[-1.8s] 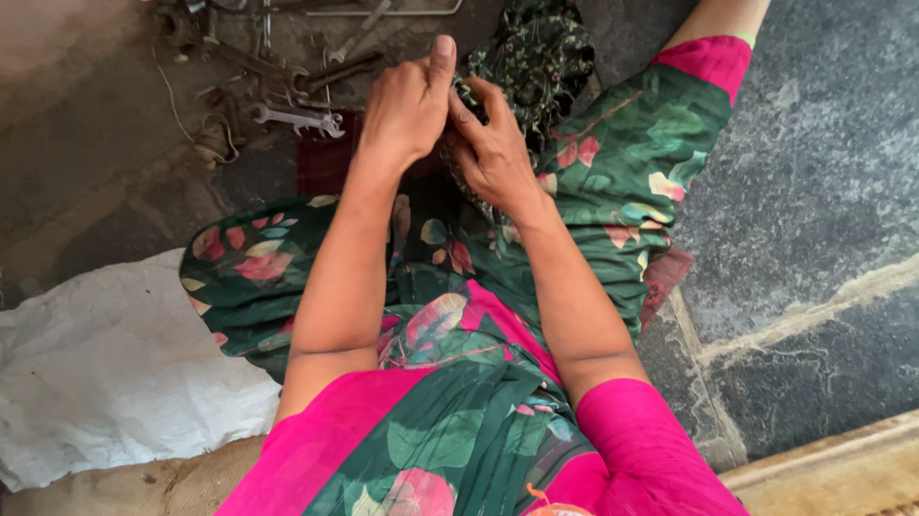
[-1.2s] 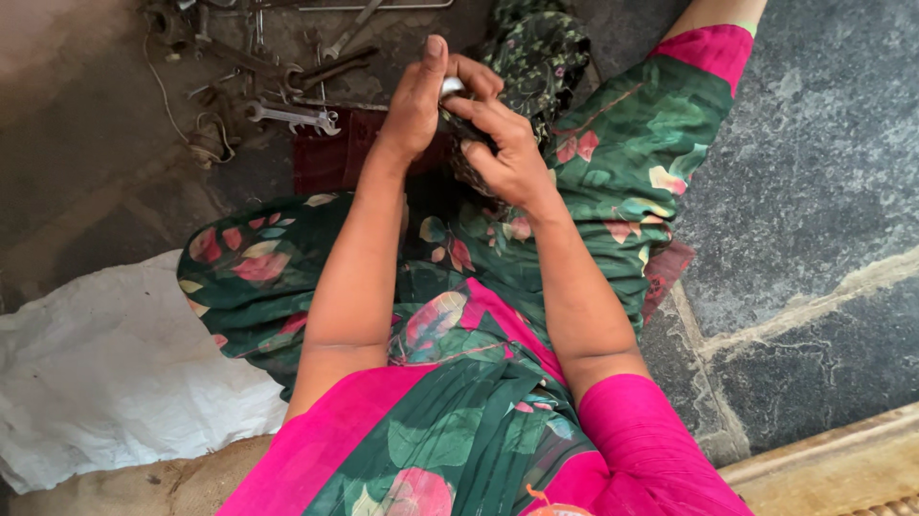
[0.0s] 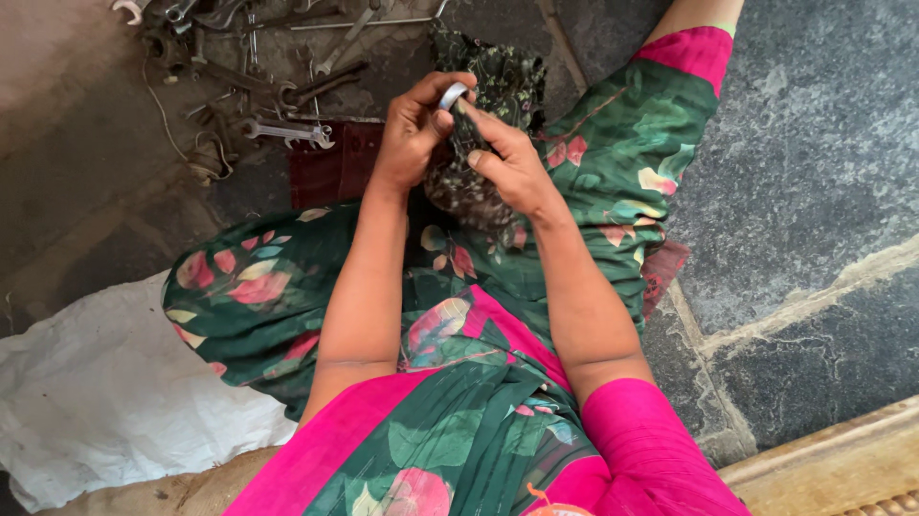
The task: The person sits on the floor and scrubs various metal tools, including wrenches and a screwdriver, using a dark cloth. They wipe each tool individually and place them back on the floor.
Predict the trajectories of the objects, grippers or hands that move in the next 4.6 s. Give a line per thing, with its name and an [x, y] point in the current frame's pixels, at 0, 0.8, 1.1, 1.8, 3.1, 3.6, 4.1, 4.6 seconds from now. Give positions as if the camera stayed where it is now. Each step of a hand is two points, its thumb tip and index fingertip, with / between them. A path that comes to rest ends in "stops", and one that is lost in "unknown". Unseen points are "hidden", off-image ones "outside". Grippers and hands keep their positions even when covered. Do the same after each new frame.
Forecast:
silver combination wrench: [454, 97] [466, 97] [459, 109] [449, 95] [460, 104] [453, 89] [449, 118] [458, 128]
dark patterned cloth: [485, 129] [479, 138] [480, 133] [489, 126] [482, 135] [509, 124] [516, 122] [510, 129]
left hand: [452, 119]/[471, 82] [462, 117]/[482, 85] [453, 112]/[472, 90] [451, 108]/[445, 79] [458, 113]/[465, 72] [459, 104]/[441, 97] [465, 136]/[439, 92] [476, 149]/[458, 104]
right hand: [473, 158]/[458, 104] [487, 154]/[470, 109] [500, 150]/[493, 109] [461, 154]/[463, 98] [492, 143]/[471, 107] [474, 134]/[468, 79] [462, 159]/[453, 103] [477, 171]/[460, 124]

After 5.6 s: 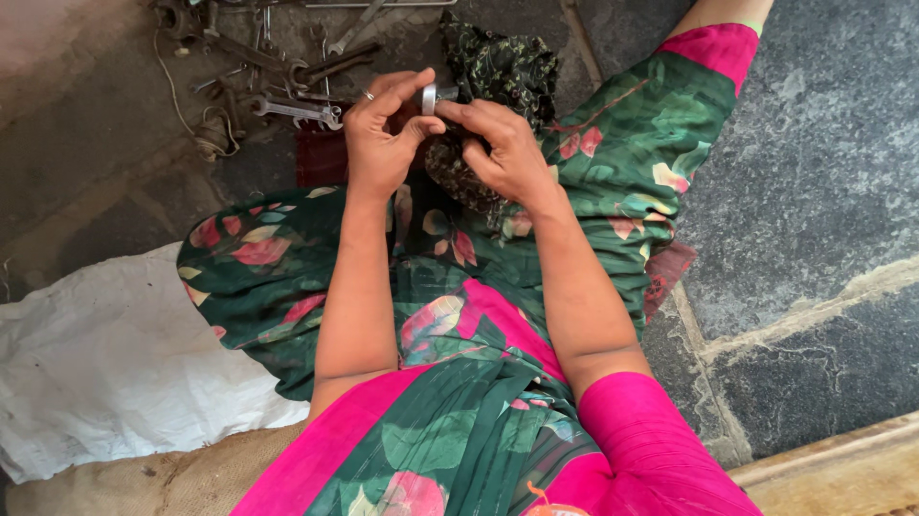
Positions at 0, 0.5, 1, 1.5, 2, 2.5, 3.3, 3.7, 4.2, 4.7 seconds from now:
silver combination wrench: [435, 97] [429, 90] [416, 91] [401, 90] [385, 89] [386, 90] [392, 89] [394, 91] [381, 105] [404, 102]
left hand: [446, 119]/[431, 74] [429, 109]/[408, 65] [415, 106]/[393, 64] [357, 91]/[345, 62] [337, 95]/[316, 69] [346, 94]/[323, 62] [370, 95]/[362, 56] [392, 101]/[365, 65] [393, 101]/[347, 78] [383, 113]/[370, 79]
right hand: [473, 143]/[445, 107] [441, 147]/[428, 89] [440, 151]/[430, 88] [452, 138]/[456, 82] [439, 140]/[421, 82] [433, 138]/[414, 78] [435, 130]/[427, 65] [416, 138]/[395, 79] [418, 136]/[399, 90] [436, 122]/[429, 76]

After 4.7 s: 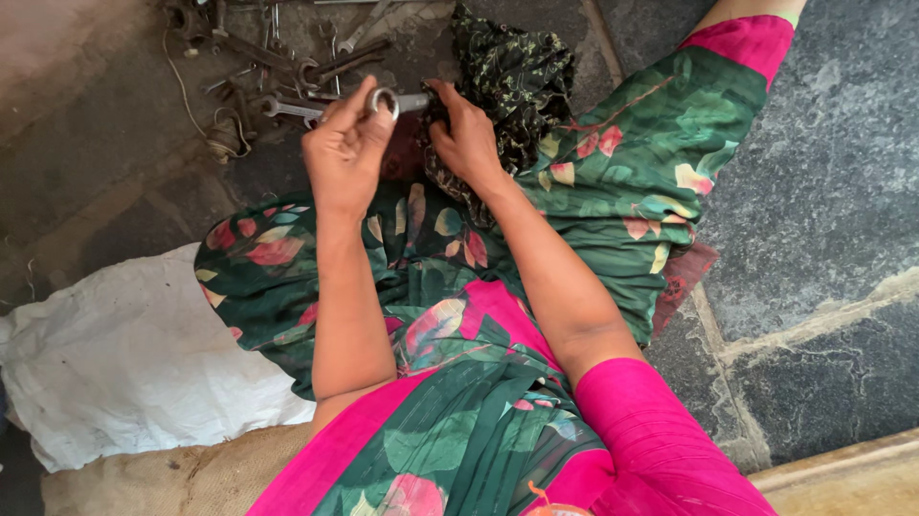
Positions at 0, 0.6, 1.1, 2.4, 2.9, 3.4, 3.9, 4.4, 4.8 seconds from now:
silver combination wrench: [408, 102] [413, 90] [405, 87] [421, 89] [425, 95] [420, 96] [411, 92] [414, 94] [426, 99]
dark patterned cloth: [508, 97] [512, 94] [507, 94] [508, 94] [492, 111] [495, 110] stops
left hand: [387, 113]/[373, 78] [409, 97]/[384, 63] [397, 95]/[374, 59] [427, 100]/[412, 61] [424, 107]/[427, 68] [424, 111]/[414, 69] [419, 107]/[402, 65] [425, 109]/[407, 67] [438, 116]/[422, 72]
right hand: [441, 120]/[433, 74] [438, 137]/[434, 71] [423, 149]/[418, 85] [440, 140]/[427, 86] [455, 166]/[434, 94] [467, 142]/[449, 89] [438, 145]/[435, 75] [440, 146]/[444, 73] [450, 121]/[454, 72]

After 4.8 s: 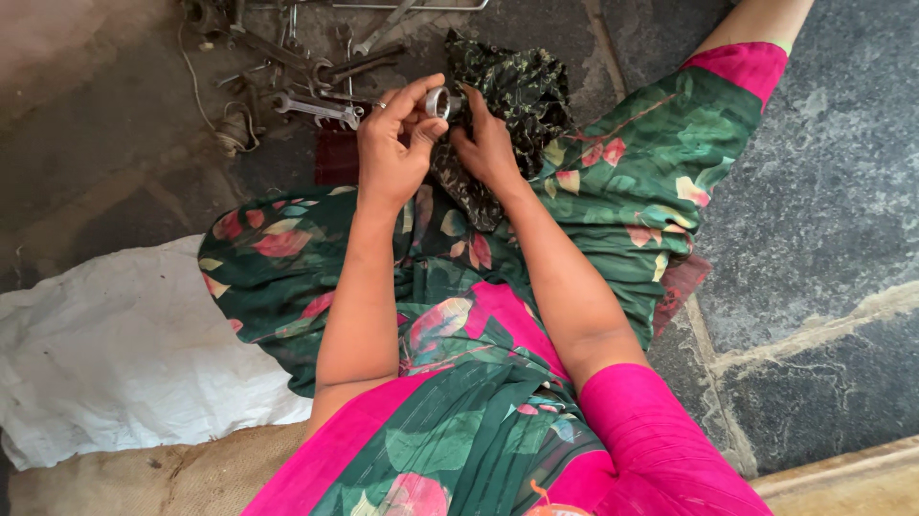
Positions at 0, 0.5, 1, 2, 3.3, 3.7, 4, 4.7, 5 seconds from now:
silver combination wrench: [439, 103] [438, 119] [422, 139] [405, 144] [330, 64] [344, 59] [335, 58] [293, 26] [215, 14]
dark patterned cloth: [507, 115] [511, 113] [513, 109] [470, 126] [329, 100] [340, 118] [309, 134] [314, 135] [292, 139]
left hand: [450, 121]/[437, 77] [424, 134]/[420, 104] [407, 160]/[402, 163] [310, 194]/[310, 143] [315, 132]/[321, 136] [334, 129]/[334, 136] [328, 131]/[331, 131] [260, 87]/[327, 118] [238, 70]/[280, 68]
right hand: [457, 127]/[463, 79] [459, 128]/[456, 93] [460, 131]/[448, 100] [496, 110]/[503, 101] [401, 27]/[385, 10] [354, 50]/[358, 36] [323, 58]/[324, 45] [324, 112]/[334, 96] [329, 138]/[324, 93]

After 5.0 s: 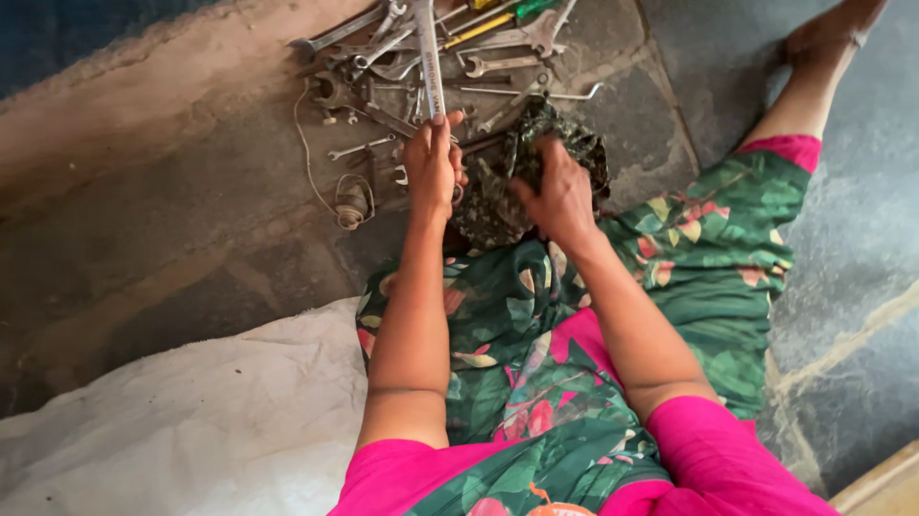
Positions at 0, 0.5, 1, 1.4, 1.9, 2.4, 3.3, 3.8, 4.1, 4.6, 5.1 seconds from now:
silver combination wrench: [431, 69] [399, 80] [378, 78] [338, 2] hidden hidden hidden hidden hidden hidden hidden
dark patterned cloth: [531, 175] [543, 190] stops
left hand: [441, 117]/[462, 122] [426, 116]/[442, 120] [385, 118]/[406, 96] [375, 112]/[394, 100] [374, 109]/[395, 100] [373, 109]/[388, 98] [374, 105]/[375, 91] [350, 116]/[355, 106] stops
right hand: [515, 183]/[536, 144] [450, 180]/[441, 169] [428, 170]/[417, 151] [348, 28]/[344, 23] [347, 3]/[350, 10] [373, 23]/[364, 17] [523, 188]/[516, 182] [423, 108]/[430, 112] [409, 91]/[385, 63] [413, 100]/[388, 79] [416, 118]/[405, 97]

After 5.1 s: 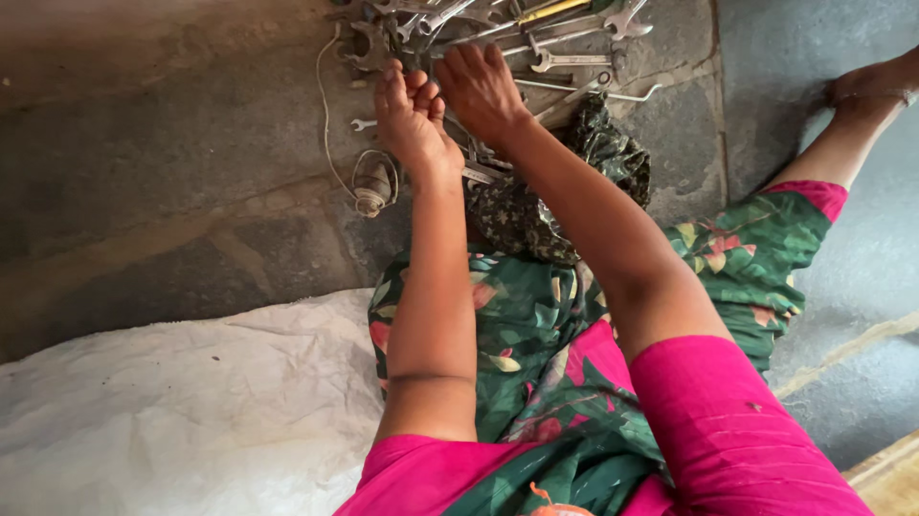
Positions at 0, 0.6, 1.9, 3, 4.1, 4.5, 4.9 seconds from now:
dark patterned cloth: [560, 186] [560, 186] [560, 186] [629, 186] [653, 183] [636, 183] [630, 179]
large adjustable wrench: [583, 24] [543, 63] [545, 88] [577, 115] [599, 134] stops
left hand: [392, 75]/[398, 63] [395, 69]/[403, 58] [568, 126]/[532, 149] [549, 152]/[525, 163] [555, 162]/[537, 167] [554, 159]/[535, 158] [545, 159]/[528, 158]
right hand: [451, 90]/[442, 64] [576, 87]/[555, 73] unknown

